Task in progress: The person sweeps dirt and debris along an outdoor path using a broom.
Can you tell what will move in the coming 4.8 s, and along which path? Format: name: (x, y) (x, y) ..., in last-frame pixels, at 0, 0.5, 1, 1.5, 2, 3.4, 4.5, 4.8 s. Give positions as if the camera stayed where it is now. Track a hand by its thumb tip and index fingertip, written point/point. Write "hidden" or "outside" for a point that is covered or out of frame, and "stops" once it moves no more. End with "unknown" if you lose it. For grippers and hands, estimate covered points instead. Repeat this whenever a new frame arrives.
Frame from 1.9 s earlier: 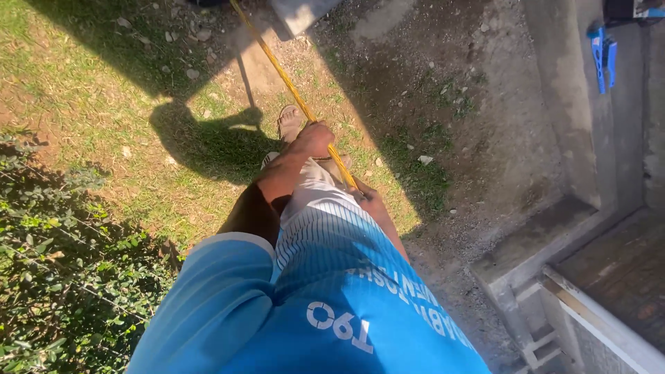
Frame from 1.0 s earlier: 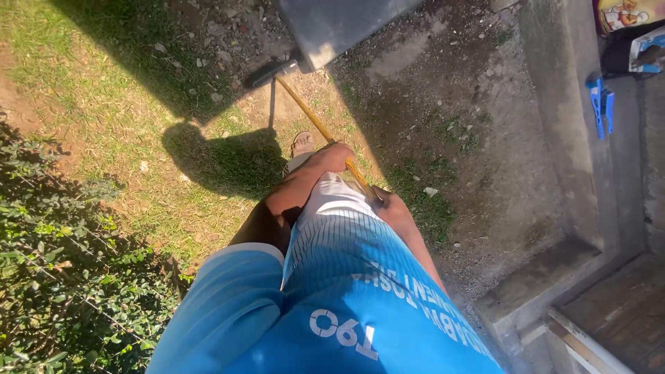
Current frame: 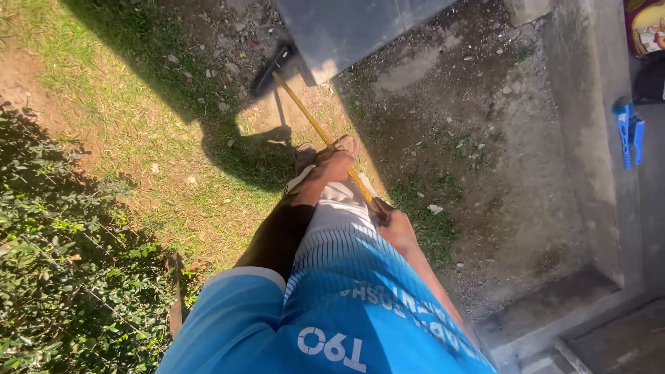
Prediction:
yellow-handled broom: (314, 123) (308, 99) (271, 75) (262, 59) (242, 37) (233, 41) (226, 27) (224, 19)
left hand: (349, 171)/(354, 168) (335, 153)/(340, 153) (322, 157)/(324, 154) (312, 150)/(313, 145) (295, 141)/(296, 135) (275, 116)/(277, 109) (276, 114)/(279, 109) (276, 84)/(275, 80)
right hand: (376, 222)/(381, 213) (369, 197)/(373, 179) (323, 173)/(331, 162) (287, 158)/(301, 153) (284, 151)/(298, 148) (296, 153)/(305, 162) (258, 141)/(277, 125) (289, 113)/(285, 106)

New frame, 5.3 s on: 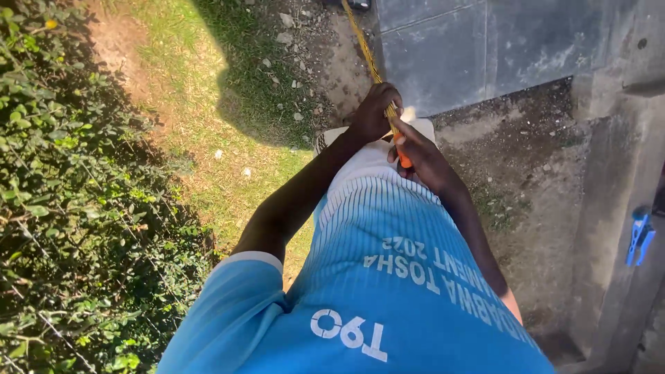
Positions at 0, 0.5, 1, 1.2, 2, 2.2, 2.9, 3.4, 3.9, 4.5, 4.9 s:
yellow-handled broom: (374, 73) (336, 55) (324, 53) (304, 110) (285, 166) (292, 148) (303, 97) (277, 139) (281, 130) (281, 118) (254, 115)
left hand: (399, 110)/(396, 102) (354, 101)/(338, 87) (368, 116)/(356, 137) (346, 178)/(356, 190) (348, 220)/(354, 229) (320, 196)/(340, 199) (281, 196)/(306, 198) (300, 184)/(324, 188) (312, 167)/(336, 175) (287, 192)/(311, 192) (285, 166)/(307, 170)
right hand: (401, 137)/(393, 119) (365, 103)/(352, 84) (331, 123)/(341, 114) (323, 172)/(328, 161) (323, 216)/(322, 205) (329, 192)/(325, 188) (323, 168)/(320, 159) (316, 183)/(313, 177) (322, 171)/(319, 166) (313, 171)/(309, 166) (290, 165)/(288, 157)

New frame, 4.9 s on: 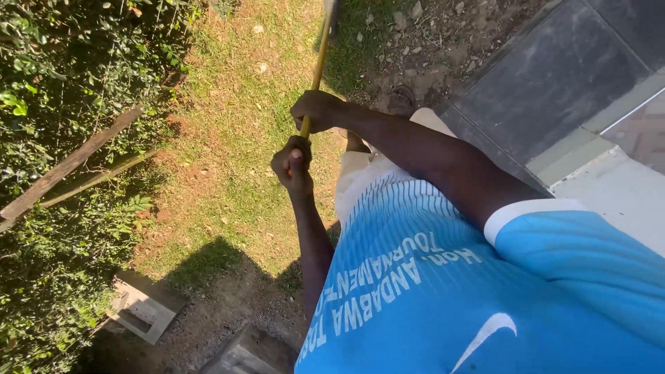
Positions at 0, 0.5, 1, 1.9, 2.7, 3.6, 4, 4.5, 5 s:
yellow-handled broom: (317, 79) (311, 80) (360, 98) (350, 98) (334, 122) (317, 76) (279, 27) (257, 18) (228, 23)
left hand: (296, 151)/(306, 162) (274, 159)/(287, 174) (260, 195)/(278, 206) (298, 197)/(291, 218) (301, 211)/(295, 227) (299, 154)/(294, 156) (270, 72)/(269, 58) (303, 45)/(301, 50) (286, 42)/(286, 47)
right hand: (300, 129)/(304, 123) (289, 135)/(293, 129) (316, 156)/(323, 149) (318, 176)/(322, 168) (316, 193)/(320, 184) (307, 135)/(306, 128) (284, 85)/(286, 71) (212, 74)/(217, 56) (157, 89)/(173, 92)

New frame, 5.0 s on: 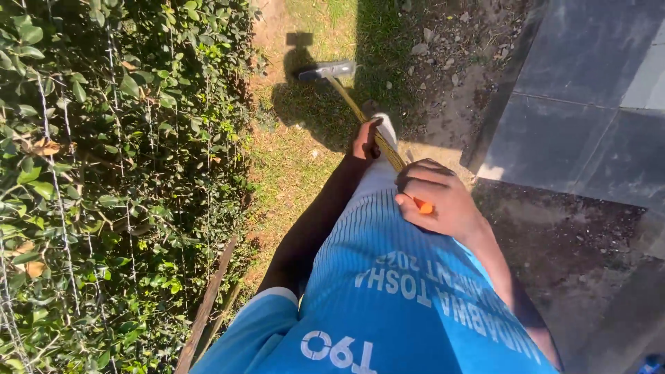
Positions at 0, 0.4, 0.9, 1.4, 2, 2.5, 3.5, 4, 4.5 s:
yellow-handled broom: (362, 117) (323, 116) (344, 38) (305, 58) (327, 31) outside outside (379, 9) (445, 15)
left hand: (380, 113)/(381, 117) (332, 107)/(337, 110) (376, 50)/(376, 56) (330, 62)/(337, 65) (356, 58)/(357, 62) (422, 34)/(415, 36) (364, 23)/(362, 29) (403, 33)/(402, 38) (447, 45)/(445, 51)
right hand: (397, 194)/(406, 190) (365, 149)/(379, 162) (355, 33)/(372, 56) (356, 12)/(358, 41) (340, 13)/(355, 39) (300, 14)/(316, 18) outside/(316, 4) outside (494, 20)/(517, 27)

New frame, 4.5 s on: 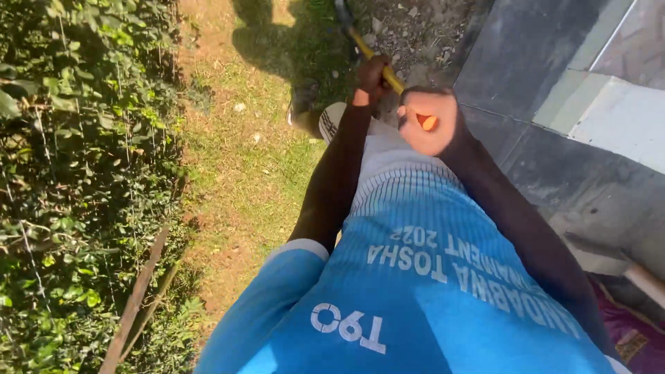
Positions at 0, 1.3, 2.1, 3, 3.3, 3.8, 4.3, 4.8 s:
yellow-handled broom: (376, 62) (381, 43) outside outside outside outside outside outside
left hand: (385, 68)/(383, 75) (378, 36)/(377, 43) outside/(340, 6) outside outside outside outside outside
right hand: (398, 122)/(416, 132) (442, 84)/(450, 81) outside/(397, 4) outside outside outside outside outside

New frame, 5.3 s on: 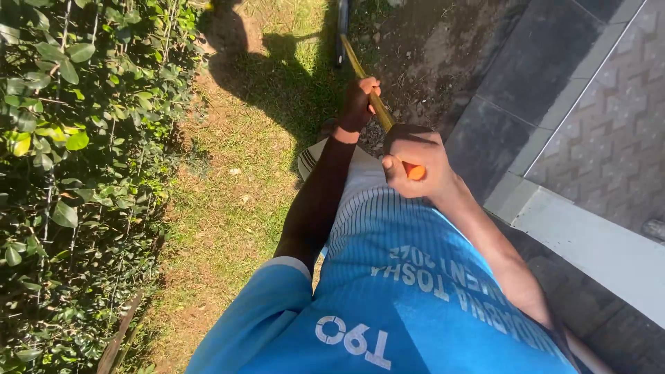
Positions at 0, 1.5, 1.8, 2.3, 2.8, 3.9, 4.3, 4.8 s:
yellow-handled broom: (367, 85) (427, 133) (410, 176) (381, 197) (336, 186) (335, 122) (311, 135) (316, 139)
left hand: (374, 80)/(373, 83) (426, 129)/(421, 134) (404, 167)/(395, 152) (368, 177)/(362, 180) (312, 196)/(301, 194) (294, 134)/(299, 134) (277, 150)/(272, 144) (292, 159)/(302, 142)
right hand: (388, 150)/(410, 163) (453, 225)/(461, 244) (490, 316)/(464, 310) (394, 346)/(392, 329) (294, 286)/(304, 270) (277, 216)/(270, 215) (244, 215)/(245, 213) (250, 208)/(255, 204)

